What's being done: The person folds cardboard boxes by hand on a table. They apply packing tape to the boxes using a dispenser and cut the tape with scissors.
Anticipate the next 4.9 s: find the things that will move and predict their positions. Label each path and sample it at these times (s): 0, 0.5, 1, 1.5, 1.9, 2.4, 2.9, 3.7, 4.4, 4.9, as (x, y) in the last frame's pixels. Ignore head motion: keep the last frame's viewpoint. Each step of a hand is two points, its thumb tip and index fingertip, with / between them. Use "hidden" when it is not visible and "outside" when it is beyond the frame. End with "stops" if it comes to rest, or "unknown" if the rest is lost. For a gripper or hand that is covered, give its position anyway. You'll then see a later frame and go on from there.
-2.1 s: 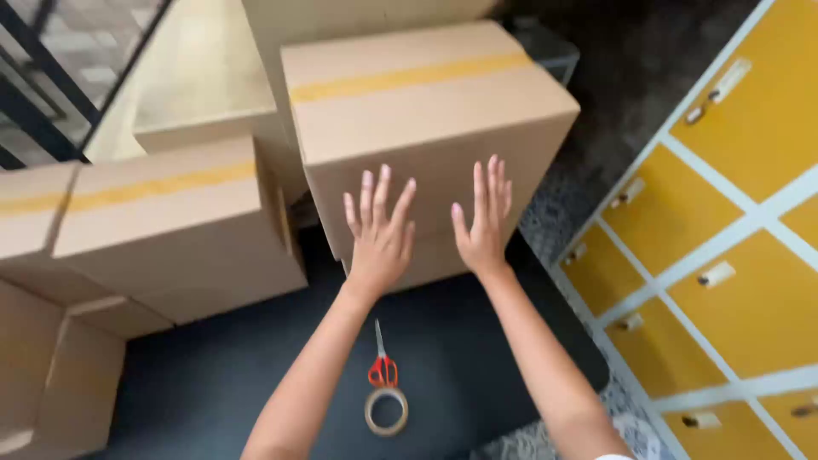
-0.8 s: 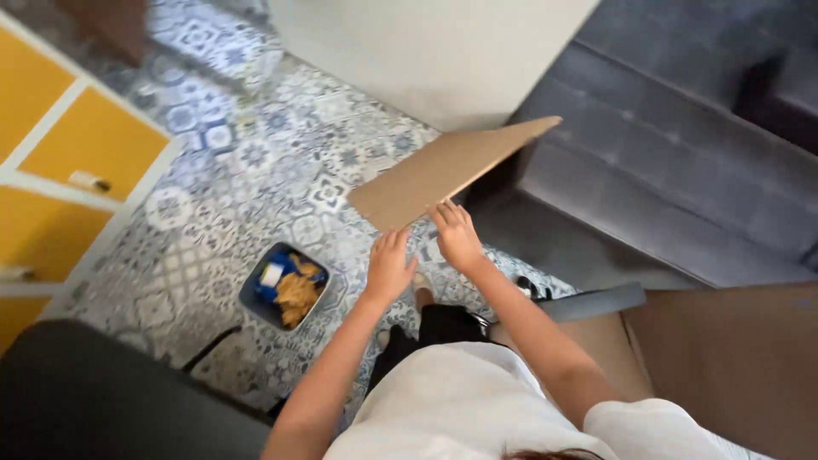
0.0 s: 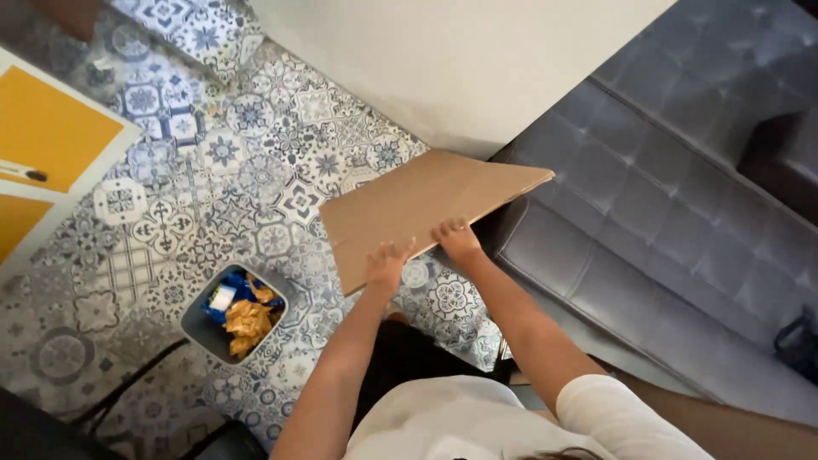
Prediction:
brown cardboard box: (422, 207) (430, 199) (341, 210) outside outside outside outside hidden hidden hidden
left hand: (397, 269)/(412, 238) (395, 244)/(398, 230) (282, 291)/(287, 273) outside outside outside outside unknown
right hand: (443, 241)/(432, 230) (464, 202)/(454, 205) (395, 227)/(372, 232) outside unknown

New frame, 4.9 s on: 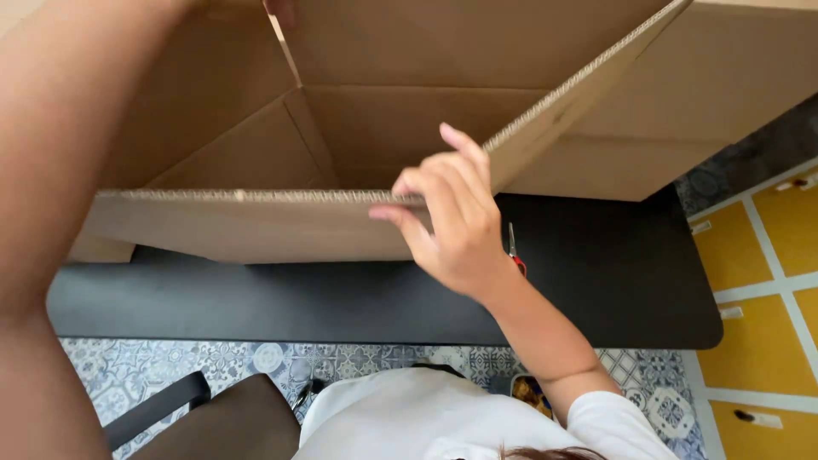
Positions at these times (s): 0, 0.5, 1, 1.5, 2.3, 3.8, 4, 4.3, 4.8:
brown cardboard box: (358, 141) (322, 192) (297, 209) (318, 204) (303, 187) (326, 189) (330, 189) (325, 199) (326, 207)
right hand: (370, 202)/(404, 195) (487, 289)/(521, 274) (552, 286)/(553, 275) (434, 260)/(445, 273) (608, 215)/(536, 188) (389, 91)/outside (377, 23)/(404, 14) (369, 198)/(363, 155) (367, 195)/(360, 165)

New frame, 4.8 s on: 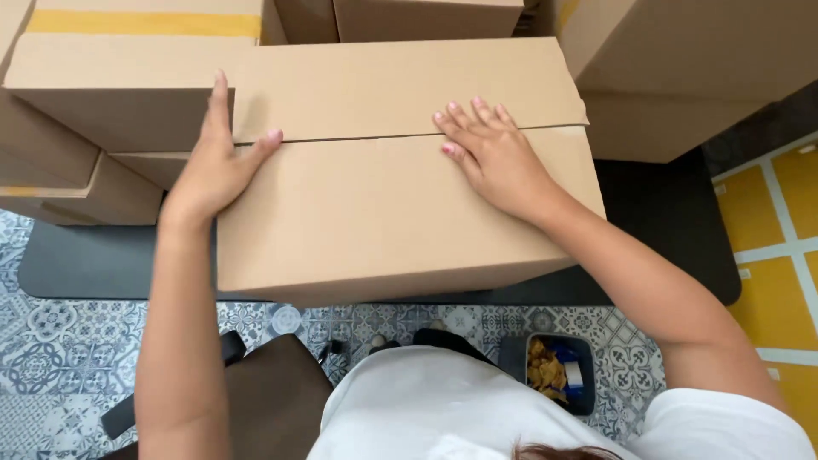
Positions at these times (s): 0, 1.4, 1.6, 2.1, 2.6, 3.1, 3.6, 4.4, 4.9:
brown cardboard box: (403, 160) (419, 286) (399, 262) (398, 208) (400, 187) (410, 195) (403, 207) (407, 174) (406, 170)
left hand: (276, 132)/(217, 73) (272, 311)/(228, 278) (244, 319)/(239, 302) (267, 272)/(268, 261) (266, 229)/(284, 231) (295, 274)/(297, 264) (321, 255)/(244, 189) (298, 165)/(226, 134) (390, 177)/(378, 119)
right hand: (445, 147)/(433, 116) (566, 294)/(602, 277) (527, 307)/(560, 290) (519, 276)/(527, 269) (539, 249)/(520, 242) (521, 283)/(517, 273) (554, 265)/(538, 249) (474, 270)/(447, 252) (455, 280)/(455, 279)

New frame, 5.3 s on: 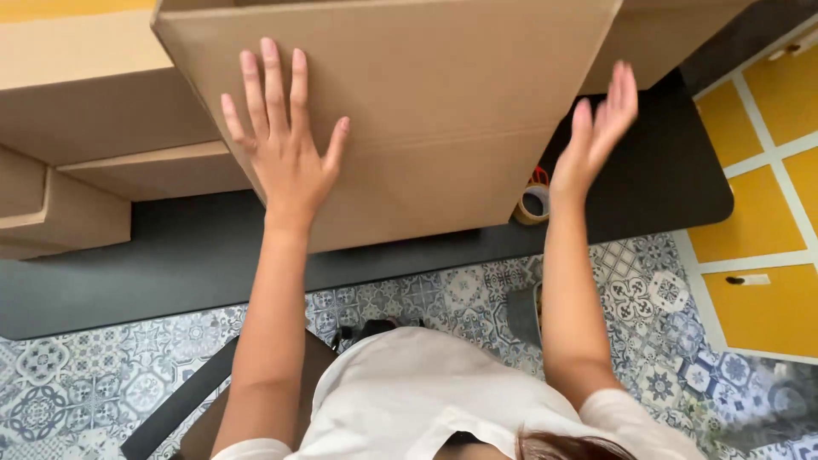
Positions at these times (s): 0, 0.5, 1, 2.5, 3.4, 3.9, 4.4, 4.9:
brown cardboard box: (396, 115) (385, 85) (397, 80) (389, 86) (382, 119) (374, 127) (384, 108) (396, 106)
left hand: (347, 115)/(300, 54) (258, 101)/(167, 46) (402, 113)/(394, 106) (395, 165)/(392, 156) (400, 268)/(385, 253) (138, 276)/(64, 222) (165, 207)/(291, 203) (233, 226)/(281, 179)
right hand: (582, 106)/(627, 74) (572, 129)/(592, 113) (421, 115)/(440, 112) outside (476, 217)/(452, 174) (472, 229)/(446, 166) (491, 230)/(446, 168) (599, 225)/(536, 159)

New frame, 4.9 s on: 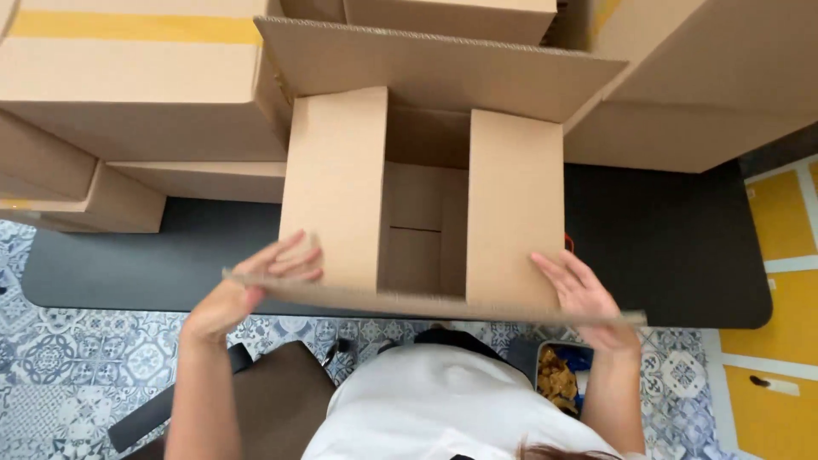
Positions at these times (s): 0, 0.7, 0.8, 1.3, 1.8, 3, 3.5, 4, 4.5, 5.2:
brown cardboard box: (428, 185) (435, 170) (436, 173) (435, 171) (432, 177) (427, 175) (434, 171) (437, 169) (429, 176) (423, 174)
roll of tan packing tape: (573, 267) (573, 267) (573, 267) (573, 267) (573, 267) (573, 267) (573, 267) (573, 267) (560, 277) (464, 155)
left hand: (244, 295)/(303, 232) (312, 191)/(264, 173) (323, 203)/(281, 173) (472, 235)/(461, 188) (469, 237)/(448, 187) (340, 152)/(326, 148) (387, 161)/(356, 142) (476, 194)/(462, 157) (470, 198)/(461, 161) (455, 196)/(440, 161)
right hand: (614, 348)/(562, 251) (550, 223)/(582, 210) (546, 231)/(598, 205) (485, 190)/(515, 144) (515, 60)/(514, 52) (519, 153)/(537, 143) (529, 151)/(543, 140) (588, 155)/(591, 147) (563, 283)/(558, 286) (481, 155)/(494, 147)

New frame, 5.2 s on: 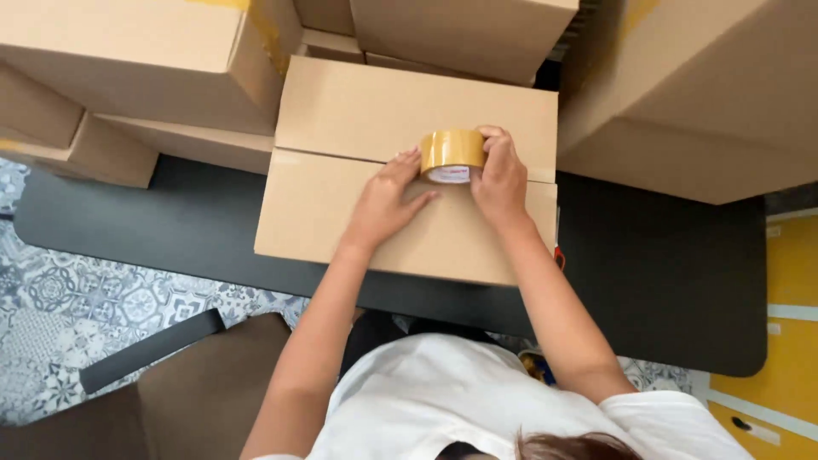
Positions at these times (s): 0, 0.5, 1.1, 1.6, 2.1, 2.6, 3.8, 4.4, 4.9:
roll of tan packing tape: (452, 156) (432, 146) (418, 144) (394, 146) (426, 141) (404, 148) (403, 149) (441, 165) (446, 171)
left hand: (436, 198)/(426, 159) (399, 158)/(407, 155) (393, 154)/(390, 162) (273, 141)/(277, 143) (152, 161)/(157, 166) (145, 150)/(147, 156) (164, 155)/(169, 160) (262, 189)/(267, 191) (316, 201)/(322, 204)
right hand: (472, 158)/(485, 152) (455, 141)/(461, 146) (436, 132)/(433, 141) (417, 149)/(391, 129) (453, 136)/(436, 110) (442, 133)/(433, 121) (443, 135)/(436, 129) (444, 139)/(440, 135) (474, 161)/(469, 146)

